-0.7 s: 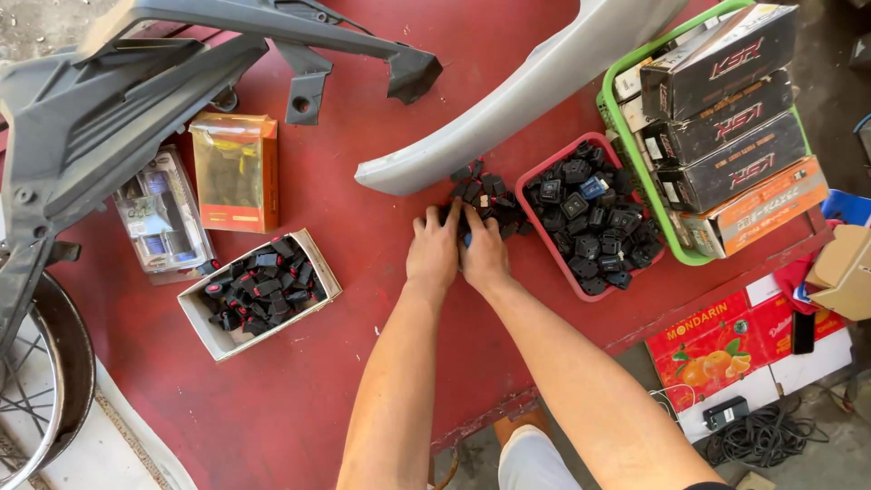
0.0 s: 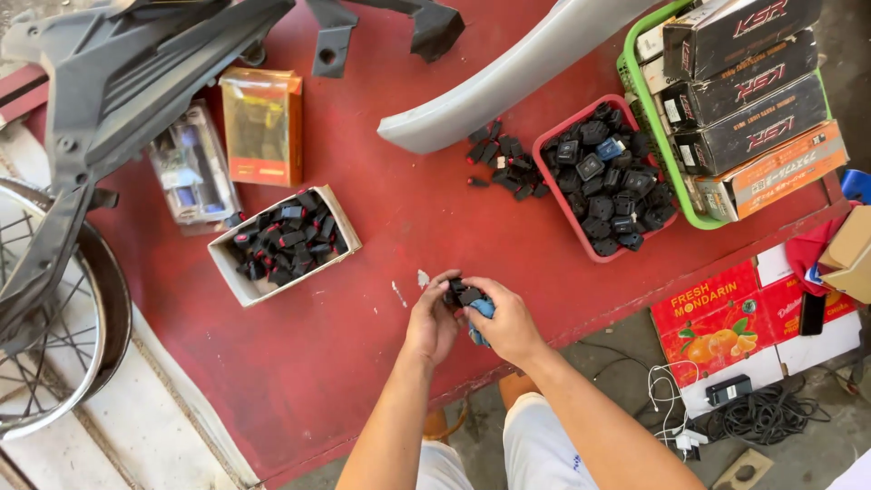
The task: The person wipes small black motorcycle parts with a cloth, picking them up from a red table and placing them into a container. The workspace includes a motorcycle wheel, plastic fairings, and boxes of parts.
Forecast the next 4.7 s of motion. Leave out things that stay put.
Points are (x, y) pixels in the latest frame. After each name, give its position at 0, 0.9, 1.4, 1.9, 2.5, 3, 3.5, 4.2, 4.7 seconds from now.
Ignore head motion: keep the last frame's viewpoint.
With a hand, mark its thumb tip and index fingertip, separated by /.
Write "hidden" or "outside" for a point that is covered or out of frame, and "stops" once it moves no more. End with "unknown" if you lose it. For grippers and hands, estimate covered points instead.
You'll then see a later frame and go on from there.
blue-grey cloth: (480, 318) (535, 281) (528, 489) outside hidden outside outside outside outside
handful of small black switches: (457, 293) (467, 332) (450, 466) outside outside outside outside outside outside
left hand: (444, 285)/(456, 269) (463, 322)/(470, 307) (436, 443)/(451, 431) outside outside outside outside outside outside
right hand: (465, 313)/(459, 283) (527, 265)/(544, 249) (496, 472)/(500, 413) outside unknown

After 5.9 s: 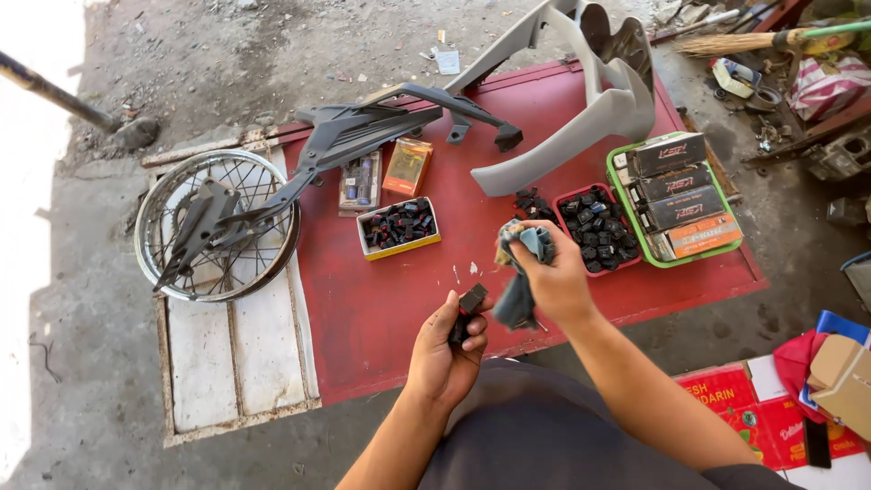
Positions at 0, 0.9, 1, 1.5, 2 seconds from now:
blue-grey cloth: (523, 272) (430, 279) (441, 290) (511, 262) (511, 277)
handful of small black switches: (460, 328) (399, 269) (404, 279) (456, 306) (477, 287)
left hand: (448, 297)/(474, 297) (386, 251)/(392, 257) (390, 262)/(401, 266) (456, 290)/(461, 282) (480, 265)/(487, 257)
right hand: (512, 247)/(513, 235) (411, 239)/(415, 240) (417, 253)/(422, 259) (520, 238)/(530, 237) (483, 293)/(495, 282)

